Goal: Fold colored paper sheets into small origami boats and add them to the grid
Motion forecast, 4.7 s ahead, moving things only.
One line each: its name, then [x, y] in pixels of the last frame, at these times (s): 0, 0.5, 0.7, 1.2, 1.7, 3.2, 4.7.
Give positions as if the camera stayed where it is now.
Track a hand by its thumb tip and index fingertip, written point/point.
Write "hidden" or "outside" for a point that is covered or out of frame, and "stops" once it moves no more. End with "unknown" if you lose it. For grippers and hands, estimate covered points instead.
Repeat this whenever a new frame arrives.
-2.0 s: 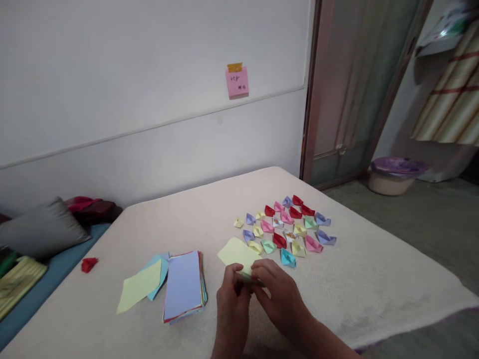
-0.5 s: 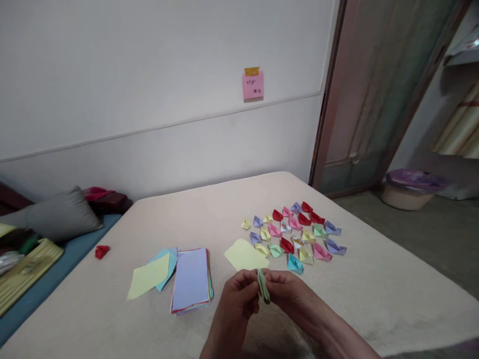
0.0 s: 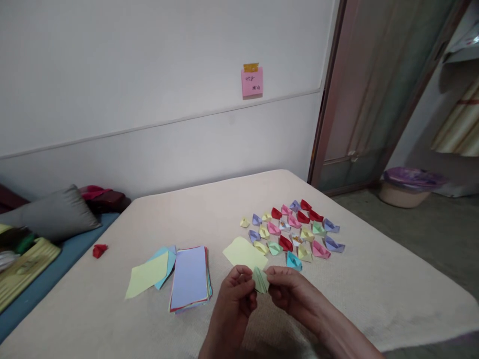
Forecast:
light green origami boat: [260, 280] [264, 291] [264, 291] [265, 292] [263, 285] [266, 283] [263, 289]
left hand: [256, 280]/[250, 275] [254, 277]/[256, 289] [258, 285]/[258, 291] [260, 290]/[260, 294] [257, 286]/[254, 284] [263, 283]/[262, 289] [257, 282]/[259, 296]
right hand: [267, 277]/[269, 281] [265, 277]/[269, 281] [265, 278]/[268, 280] [271, 286]/[269, 277] [272, 286]/[267, 276] [273, 286]/[269, 272] [268, 289]/[265, 281]

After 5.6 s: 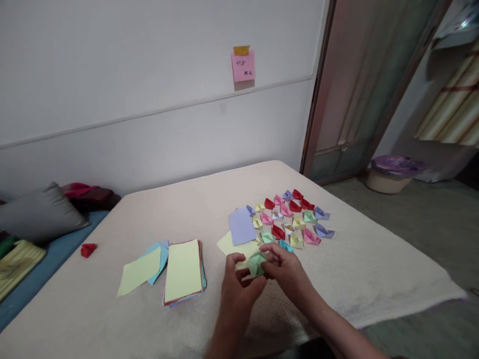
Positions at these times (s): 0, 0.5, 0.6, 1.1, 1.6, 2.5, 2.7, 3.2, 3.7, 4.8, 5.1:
light green origami boat: [255, 264] [249, 265] [248, 266] [255, 264] [339, 221] [336, 229] stops
lavender paper sheet: [242, 226] [242, 226] [242, 226] [242, 226] [242, 226] [242, 226] [242, 226] [241, 226] [219, 264] [251, 261] [251, 262]
left hand: [262, 274]/[247, 260] [245, 267]/[246, 268] [244, 269]/[247, 267] [256, 272]/[249, 255] [246, 267]/[239, 260] [245, 267]/[240, 264] [244, 270]/[241, 266] [246, 277]/[248, 274] [218, 262]/[217, 250] [236, 261]/[238, 253] [234, 259]/[230, 274]
right hand: [264, 264]/[261, 252] [259, 270]/[254, 252] [262, 268]/[255, 250] [265, 267]/[257, 271] [350, 219]/[343, 220] unknown

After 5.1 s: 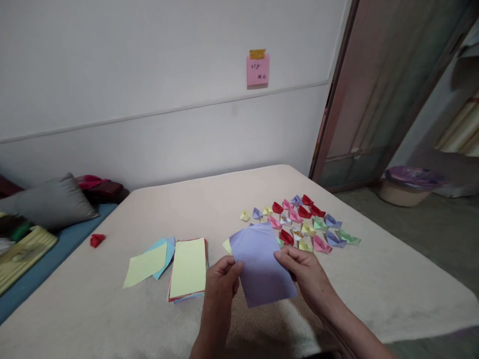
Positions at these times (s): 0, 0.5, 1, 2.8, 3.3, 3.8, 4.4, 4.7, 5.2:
lavender paper sheet: [261, 264] [256, 254] [255, 251] [241, 247] [242, 247] [246, 247] [252, 255] [251, 254] [261, 249]
left hand: [244, 260]/[240, 275] [241, 258]/[243, 273] [240, 261]/[232, 252] [238, 256]/[232, 261] [239, 256]/[234, 260] [242, 255]/[242, 261] [242, 259]/[244, 273] [242, 258]/[243, 271] [242, 258]/[246, 263]
right hand: [275, 251]/[288, 270] [275, 253]/[279, 266] [273, 257]/[276, 246] unknown

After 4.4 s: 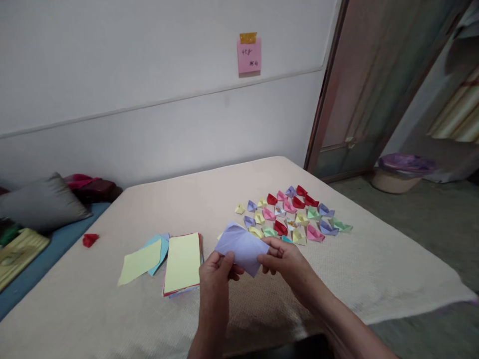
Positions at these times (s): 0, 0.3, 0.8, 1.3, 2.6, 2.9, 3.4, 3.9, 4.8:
lavender paper sheet: [242, 247] [241, 246] [251, 241] [239, 240] [246, 242] [246, 241] [243, 245] [237, 243] [252, 246]
left hand: [233, 251]/[235, 265] [233, 251]/[235, 264] [233, 250]/[238, 255] [231, 253]/[234, 251] [240, 259]/[235, 253] [241, 255]/[222, 243] [244, 255]/[234, 242] [233, 254]/[234, 260] [245, 258]/[238, 248]
right hand: [258, 257]/[255, 249] [258, 256]/[257, 253] [262, 250]/[267, 259] [260, 253]/[263, 225] [257, 251]/[267, 255] [258, 249]/[269, 235] [251, 256]/[260, 241] [249, 262]/[248, 252] [253, 259]/[253, 258]

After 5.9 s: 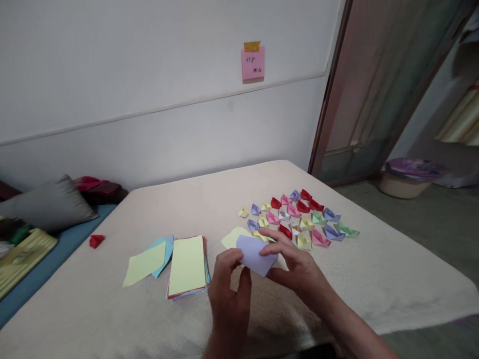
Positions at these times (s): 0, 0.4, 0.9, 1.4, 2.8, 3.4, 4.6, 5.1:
lavender paper sheet: [256, 255] [256, 258] [253, 249] [257, 249] [255, 246] [250, 255] stops
left hand: [243, 269]/[242, 256] [239, 264]/[237, 255] [246, 263]/[251, 260] [253, 266]/[256, 260] [251, 262]/[247, 257] [256, 265]/[244, 246] [255, 264]/[246, 247] [257, 265]/[249, 248]
right hand: [265, 271]/[262, 256] [267, 268]/[259, 272] [263, 257]/[268, 269] [265, 255]/[271, 267] [265, 250]/[269, 264] [262, 256]/[266, 247] [267, 261]/[269, 250] [260, 266]/[260, 255]

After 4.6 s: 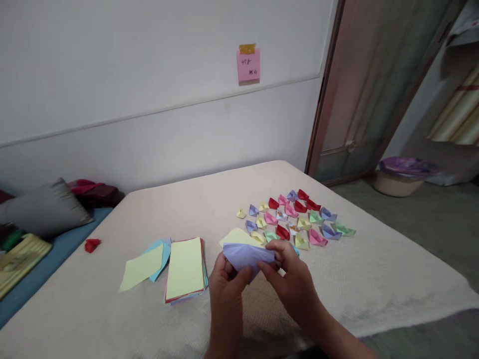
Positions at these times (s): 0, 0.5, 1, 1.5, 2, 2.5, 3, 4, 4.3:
left hand: [252, 265]/[243, 248] [254, 266]/[246, 249] [258, 269]/[250, 253] [238, 258]/[245, 271] [239, 257]/[249, 258] [242, 259]/[245, 256] [247, 262]/[249, 257] [237, 262]/[238, 259] [236, 265]/[236, 259]
right hand: [264, 262]/[265, 250] [258, 267]/[257, 256] [258, 263]/[253, 257] [257, 265]/[250, 259] [260, 269]/[250, 268] [263, 259]/[267, 251] [258, 260]/[263, 243] [270, 253]/[269, 249] [275, 258]/[274, 254]

